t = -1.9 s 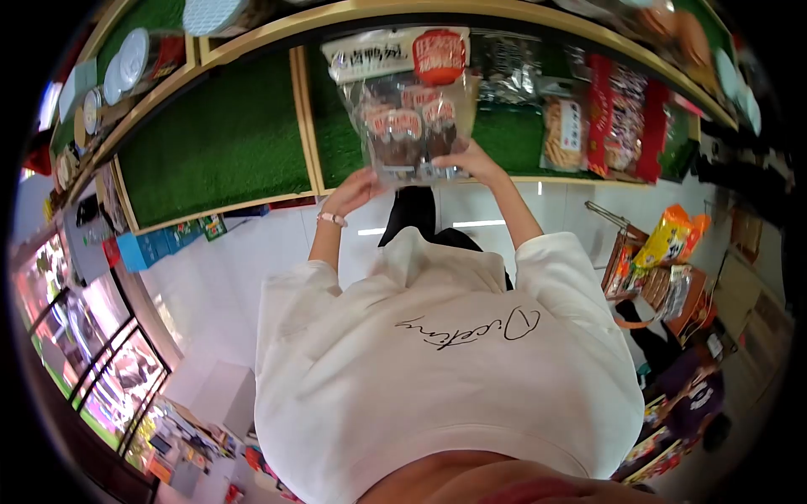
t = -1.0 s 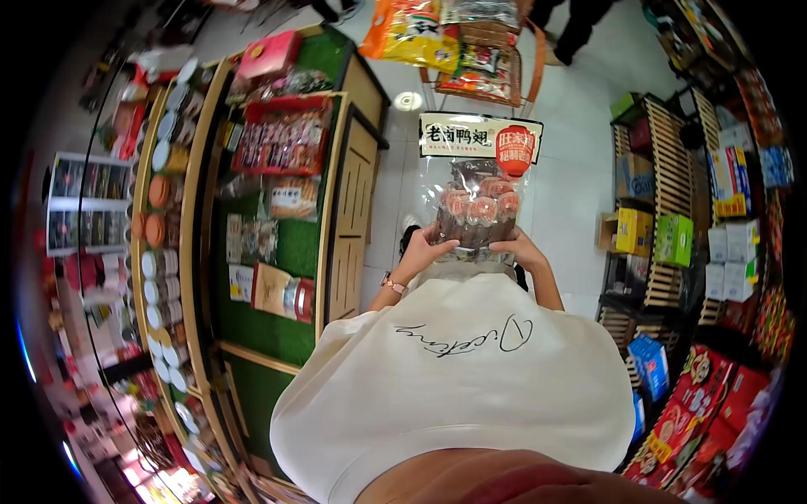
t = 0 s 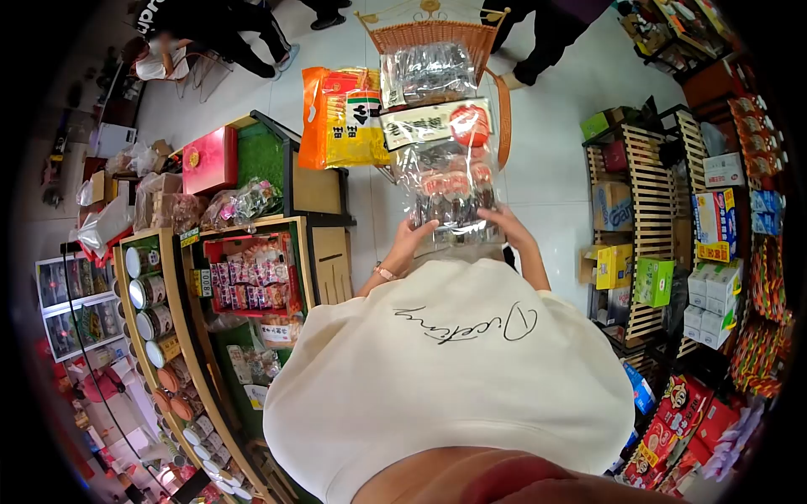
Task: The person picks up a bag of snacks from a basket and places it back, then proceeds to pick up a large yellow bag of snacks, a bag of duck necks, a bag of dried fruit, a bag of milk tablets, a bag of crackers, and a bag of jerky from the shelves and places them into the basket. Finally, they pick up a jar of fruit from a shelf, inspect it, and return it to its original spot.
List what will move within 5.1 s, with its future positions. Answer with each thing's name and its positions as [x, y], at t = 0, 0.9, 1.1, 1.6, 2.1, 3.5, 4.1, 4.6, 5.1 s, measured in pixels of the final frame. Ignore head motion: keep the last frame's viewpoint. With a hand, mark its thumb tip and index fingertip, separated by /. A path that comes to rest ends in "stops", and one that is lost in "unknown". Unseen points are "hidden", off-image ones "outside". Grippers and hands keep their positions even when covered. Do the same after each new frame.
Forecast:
clear bag of duck wings with red logo: [441, 173] [428, 72] [427, 75] [426, 73] [417, 72] hidden [416, 77] stops
left hand: [436, 224]/[432, 214] [441, 52]/[448, 54] [450, 55]/[455, 61] [440, 74]/[449, 89] [390, 217]/[393, 220] [398, 406]/[397, 401] [348, 439]/[349, 435] [303, 430]/[305, 426] [298, 421]/[304, 414]
right hand: [481, 209]/[477, 204] [456, 32]/[468, 30] [462, 34]/[468, 23] [447, 41]/[445, 31] [422, 45]/[415, 40] [311, 382]/[310, 381] [321, 394]/[324, 391] [302, 394]/[305, 382] [307, 412]/[309, 398]

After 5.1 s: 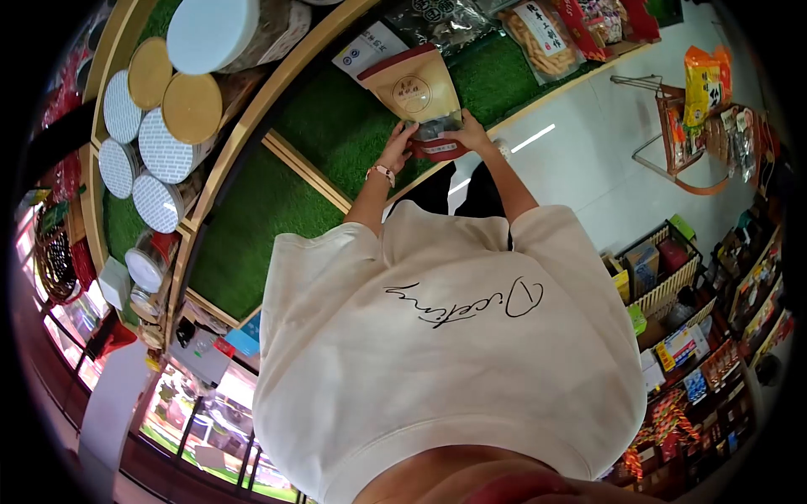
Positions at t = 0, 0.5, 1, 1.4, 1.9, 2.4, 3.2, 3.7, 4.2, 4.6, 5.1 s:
tan and red paper snack pouch: [417, 102] [480, 101] [660, 203] [691, 228] [722, 197] [747, 168] [753, 151] [748, 148] [746, 147] [756, 154] [755, 146]
left hand: [416, 125]/[406, 122] [466, 125]/[453, 108] [650, 232]/[650, 215] [688, 249]/[689, 235] [730, 201]/[726, 192] [754, 173]/[750, 164] [762, 167]/[759, 167] [755, 167]/[751, 166] [754, 168]/[746, 171] [746, 163]/[741, 161] [689, 140]/[684, 138]
right hand: [442, 128]/[453, 115] [525, 141]/[519, 139] [666, 243]/[659, 242] [689, 264]/[683, 260] [725, 228]/[722, 222] [756, 197]/[751, 194] [769, 198]/[763, 187] [764, 178]/[766, 181] [764, 179]/[766, 178] [771, 187]/[771, 184] [757, 159]/[756, 152]

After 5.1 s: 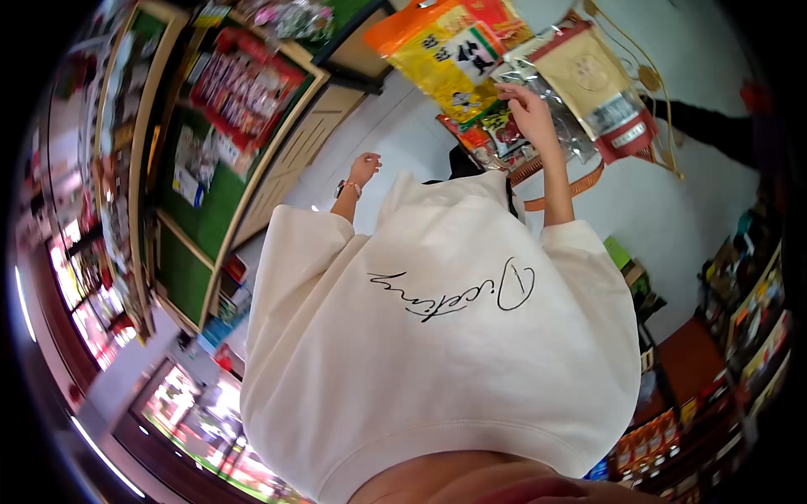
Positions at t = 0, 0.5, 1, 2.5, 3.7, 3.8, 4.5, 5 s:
white and blue milk tablet bag: [189, 186] [189, 186] [189, 186] [189, 186] [191, 207] [194, 216] [181, 256] [190, 273]
left hand: [376, 157]/[379, 156] [352, 259]/[354, 251] [351, 291]/[355, 287] [210, 262]/[212, 258] [196, 222]/[200, 221] [197, 231]/[201, 227] [193, 277]/[194, 269] [204, 293]/[206, 284]
right hand: [514, 100]/[501, 86] [401, 168]/[395, 152] [402, 170]/[405, 168] [218, 213]/[220, 210] [202, 202]/[205, 201] [208, 210]/[210, 209] [196, 266]/[197, 258] [208, 288]/[207, 279]

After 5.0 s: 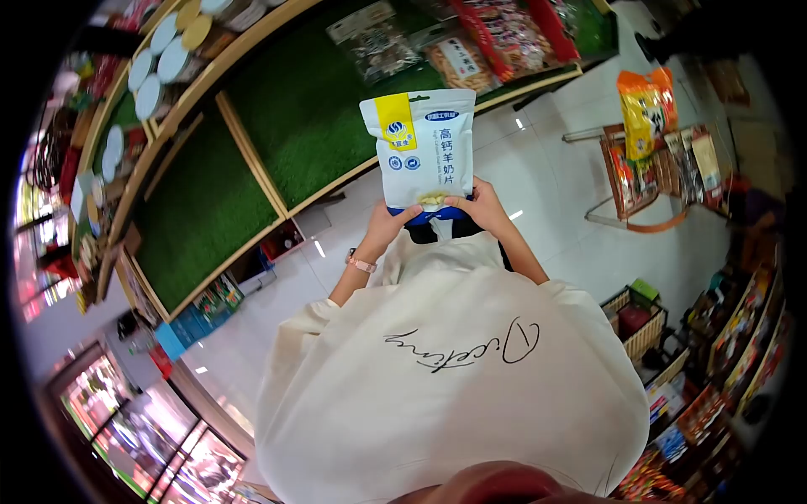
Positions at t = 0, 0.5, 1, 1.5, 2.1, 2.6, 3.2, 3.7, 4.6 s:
white and blue milk tablet bag: [424, 154] [606, 196] [662, 230] [682, 212] [667, 192] [654, 184] [650, 178] stops
left hand: [420, 209]/[417, 196] [586, 231]/[584, 221] [648, 249]/[644, 243] [678, 218]/[673, 215] [660, 189]/[655, 180] [652, 192]/[649, 194] [652, 182]/[650, 182] [652, 183]/[649, 184] [536, 278]/[536, 274]
right hand: [448, 200]/[447, 184] [599, 244]/[600, 229] [653, 261]/[652, 253] [673, 230]/[669, 227] [670, 208]/[664, 208] [662, 199]/[660, 199] [661, 190]/[657, 191] [670, 202]/[659, 207] [565, 273]/[556, 266]

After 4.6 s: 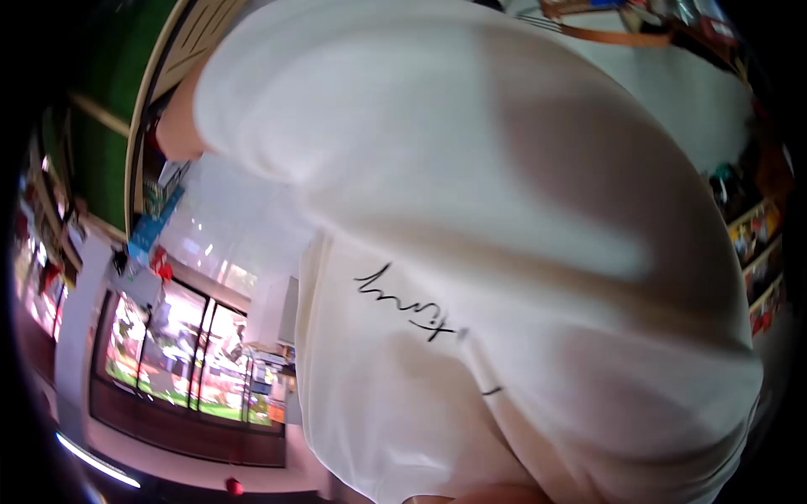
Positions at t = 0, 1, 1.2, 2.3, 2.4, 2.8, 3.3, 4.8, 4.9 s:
left hand: [329, 97]/[336, 91] [216, 86]/[219, 83] [168, 28]/[173, 20] unknown
right hand: [189, 130]/[185, 123] outside outside unknown

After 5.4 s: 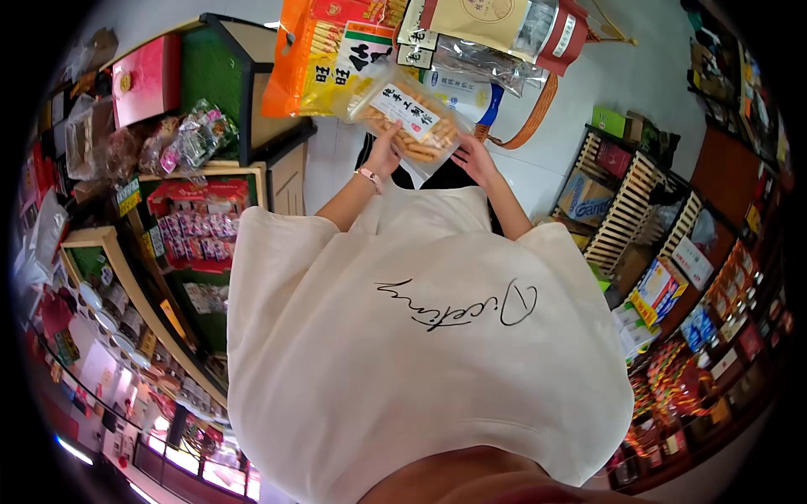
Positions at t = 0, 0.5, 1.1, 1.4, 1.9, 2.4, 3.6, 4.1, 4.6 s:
clear bag of stick crackers: [406, 116] [453, 103] [455, 96] stops
dark clear bag of jerky: [208, 299] [208, 299] [208, 299] [208, 299] [208, 299] [208, 299] [208, 299] [208, 299] [227, 303]
left hand: [399, 122]/[403, 118] [452, 108]/[451, 105] [449, 109]/[447, 112] [420, 168]/[421, 162] [435, 310]/[435, 304] [458, 321]/[458, 315] [293, 353]/[291, 348] [255, 325]/[256, 322] [245, 318]/[244, 315]
right hand: [463, 134]/[458, 135] [500, 98]/[498, 100] [497, 102]/[505, 98] [493, 112]/[510, 105] [437, 176]/[436, 179] [428, 230]/[426, 220] [274, 301]/[272, 297] [240, 295]/[238, 289] [242, 295]/[233, 284]

